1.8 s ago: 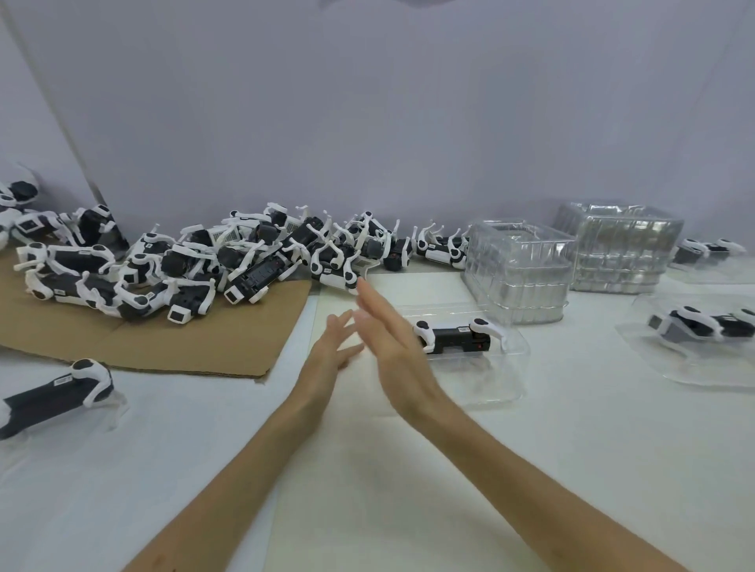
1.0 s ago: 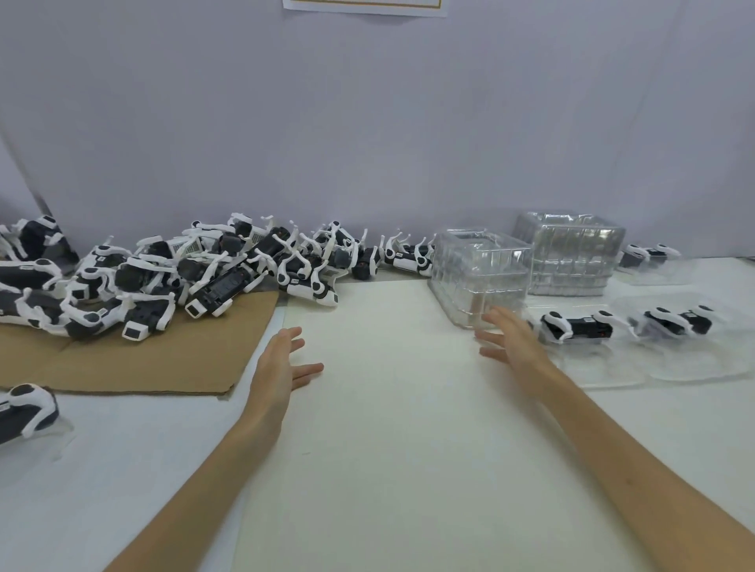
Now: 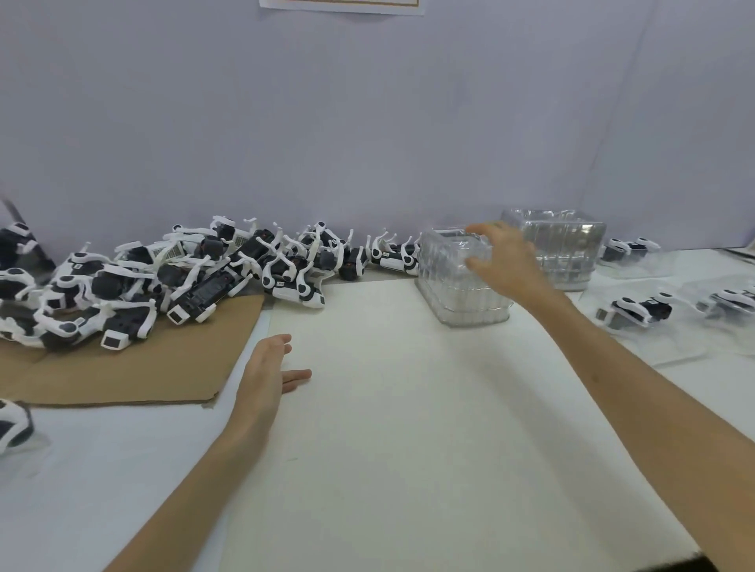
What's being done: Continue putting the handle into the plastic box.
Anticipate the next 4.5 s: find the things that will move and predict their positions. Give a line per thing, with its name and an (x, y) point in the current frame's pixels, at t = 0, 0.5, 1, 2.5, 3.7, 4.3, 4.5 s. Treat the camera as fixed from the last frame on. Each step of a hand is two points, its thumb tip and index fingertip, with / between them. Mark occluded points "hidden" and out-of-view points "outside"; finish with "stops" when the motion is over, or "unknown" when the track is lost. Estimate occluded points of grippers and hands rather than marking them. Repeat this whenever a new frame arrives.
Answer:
clear plastic tray: hidden (432, 190) (342, 309) (312, 316) (327, 310) (345, 394) (346, 394)
left hand: (275, 342)/(292, 333) (294, 342)/(320, 347) (334, 348)/(345, 346) (236, 327)/(235, 347) (311, 388)/(333, 385) (290, 333)/(279, 323) (280, 353)/(287, 319)
right hand: (468, 258)/(466, 230) (427, 229)/(429, 207) (346, 334)/(346, 323) (421, 274)/(422, 252) (344, 320)/(345, 304) (368, 321)/(343, 331) (379, 350)/(348, 328)

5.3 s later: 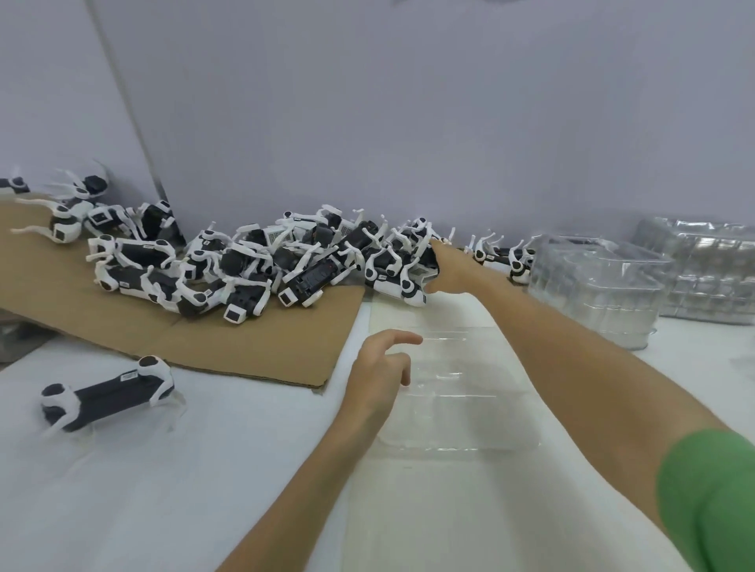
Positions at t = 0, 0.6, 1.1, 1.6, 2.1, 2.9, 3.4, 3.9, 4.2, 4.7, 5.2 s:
clear plastic tray: (460, 392) (460, 392) (460, 392) (460, 392) (460, 392) (477, 405) (475, 396) (470, 337) (467, 329) (460, 331) (458, 327)
black and white robot dog toy: (422, 262) (507, 254) (464, 294) (479, 296) (472, 337) (474, 359) (469, 361) (464, 329) (462, 324) (456, 331) (455, 326)
left hand: (407, 371)/(430, 341) (432, 357)/(436, 331) (443, 329)/(409, 269) (414, 320)/(413, 297) (407, 348)/(424, 329) (410, 346)/(437, 339) (413, 344)/(425, 317) (412, 317)/(394, 286) (444, 347)/(399, 282) (448, 358)/(403, 310) (442, 336)/(388, 298)
right hand: (426, 286)/(431, 250) (534, 248)/(534, 258) (504, 331)/(508, 287) (519, 304)/(529, 272) (502, 323)/(505, 327) (494, 340)/(496, 340) (491, 345)/(493, 324) (516, 322)/(513, 284) (506, 322)/(518, 278) (497, 328)/(509, 279) (498, 327)/(518, 284)

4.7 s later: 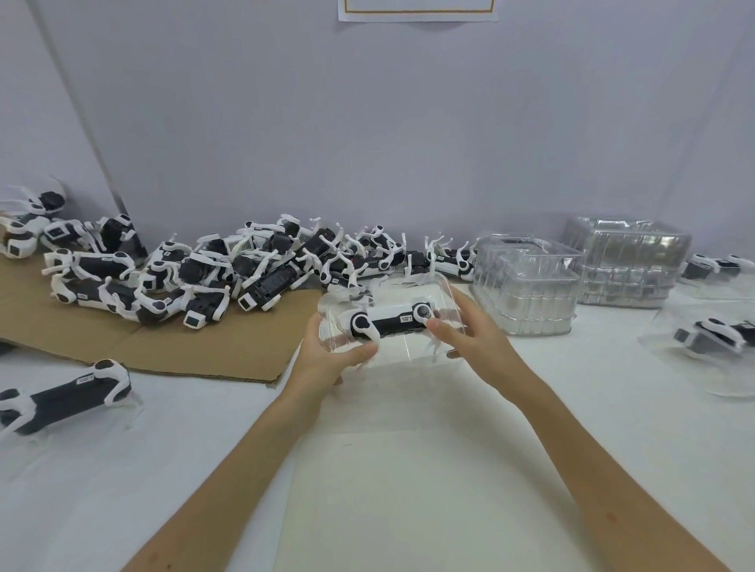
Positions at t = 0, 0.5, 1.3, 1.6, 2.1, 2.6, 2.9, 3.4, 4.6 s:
clear plastic tray: (389, 321) (388, 317) (382, 366) (402, 373) (413, 370) (560, 368) (604, 366) (686, 361) (688, 365)
black and white robot dog toy: (392, 322) (391, 318) (388, 344) (407, 350) (409, 347) (543, 344) (592, 338) (676, 334) (694, 341)
left hand: (382, 345)/(346, 306) (376, 326)/(332, 296) (338, 331)/(325, 319) (363, 337)/(351, 324) (352, 330)/(361, 325) (350, 336)/(371, 332) (352, 338)/(373, 336) (358, 343)/(378, 341) (355, 334)/(374, 336)
right hand: (425, 317)/(436, 274) (426, 316)/(444, 279) (401, 348)/(393, 357) (398, 342)/(386, 334) (386, 351)/(388, 363) (462, 355)/(428, 338) (446, 341)/(447, 328) (562, 324)/(562, 317) (452, 285)/(449, 261)

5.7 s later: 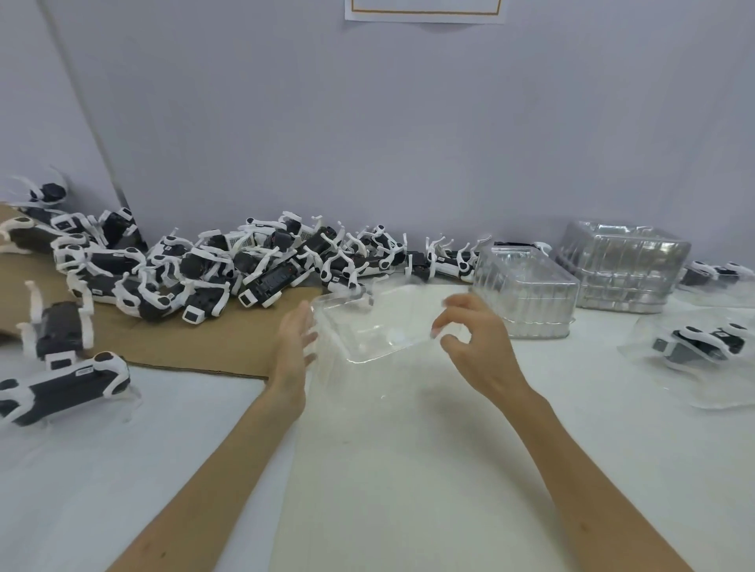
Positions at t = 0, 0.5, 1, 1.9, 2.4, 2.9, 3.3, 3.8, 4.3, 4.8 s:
clear plastic tray: (377, 324) (380, 373) (379, 376) (376, 381) (376, 381) (389, 393) (392, 394) (391, 393) (388, 378) (380, 324)
black and white robot dog toy: (64, 390) (64, 390) (71, 393) (396, 303) (410, 313) (392, 344) (395, 346) (397, 355) (387, 342) (382, 318)
left hand: (306, 302)/(315, 301) (344, 325)/(337, 310) (154, 377)/(107, 352) (411, 347)/(400, 272) (333, 345)/(336, 326) (333, 348)/(359, 316) (330, 350)/(360, 332) (359, 345)/(366, 327) (334, 331)/(330, 313) (344, 327)/(319, 299)
right hand: (444, 339)/(431, 338) (411, 343)/(415, 360) (411, 346)/(413, 360) (396, 341)/(416, 267) (419, 326)/(427, 295) (406, 346)/(403, 324) (415, 351)/(409, 328) (423, 363)/(405, 339) (423, 324)/(436, 313) (419, 325)/(432, 295)

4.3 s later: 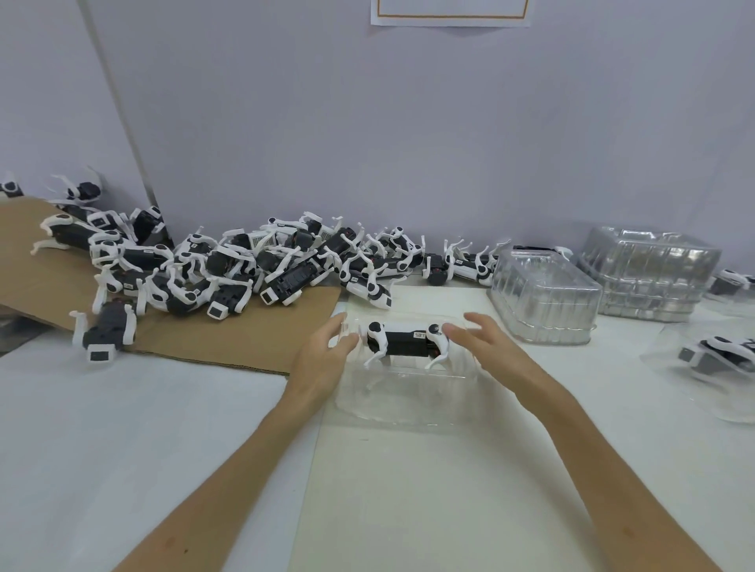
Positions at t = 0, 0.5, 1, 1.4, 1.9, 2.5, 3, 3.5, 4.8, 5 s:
clear plastic tray: (407, 377) (401, 324) (399, 321) (400, 322) (379, 316) (397, 328) (402, 325) (397, 356) (498, 375) (498, 375)
black and white robot dog toy: (407, 342) (403, 318) (401, 319) (402, 320) (379, 313) (395, 323) (401, 313) (395, 343) (495, 352) (495, 352)
left hand: (354, 330)/(349, 312) (365, 326)/(340, 298) (370, 323)/(341, 293) (388, 352)/(350, 295) (376, 341)/(325, 302) (392, 352)/(336, 299) (392, 339)/(334, 277) (354, 327)/(340, 305) (355, 343)/(364, 328) (335, 338)/(346, 324)
right hand: (443, 326)/(455, 315) (439, 326)/(452, 297) (437, 324)/(454, 289) (438, 322)/(459, 291) (421, 360)/(398, 332) (395, 375)/(377, 348) (397, 377)/(389, 360) (392, 365)/(381, 349) (404, 345)/(394, 299) (375, 359)/(408, 328)

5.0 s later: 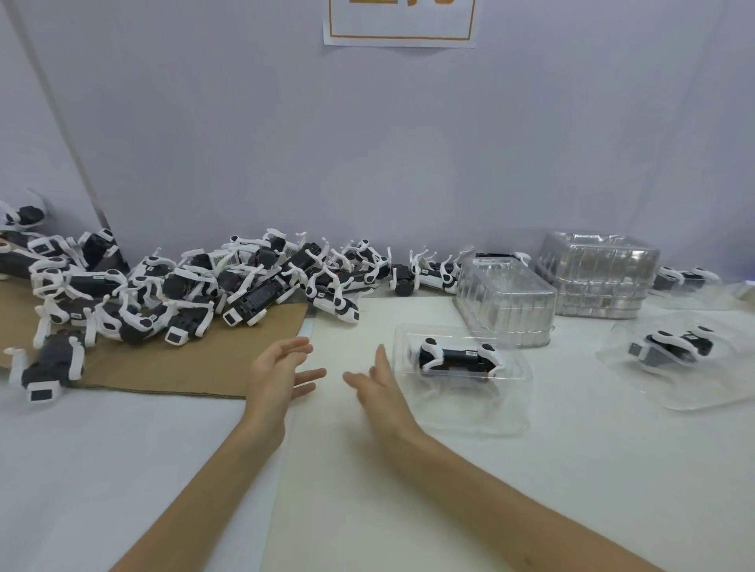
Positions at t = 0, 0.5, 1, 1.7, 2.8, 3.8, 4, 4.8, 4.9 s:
clear plastic tray: (462, 382) (593, 378) (690, 370) stops
black and white robot dog toy: (458, 360) (587, 352) (699, 352) stops
small stack of clear plastic trays: hidden hidden (506, 281) (501, 283) (363, 310) (373, 319) (372, 320) (361, 320) (357, 321)
left hand: (299, 357)/(311, 342) (303, 359)/(315, 344) (305, 358)/(316, 343) (305, 358)/(316, 347) (344, 356)/(359, 349) (347, 354)/(372, 353) (347, 354)/(371, 353) (369, 372)/(372, 363) (365, 369)/(373, 365)
right hand: (341, 376)/(374, 342) (494, 336)/(489, 330) (587, 341)/(587, 325) (495, 298)/(495, 300) (369, 358)/(381, 337) (372, 347)/(376, 341) (372, 348)/(376, 340) (356, 376)/(372, 352) (347, 394)/(370, 351)

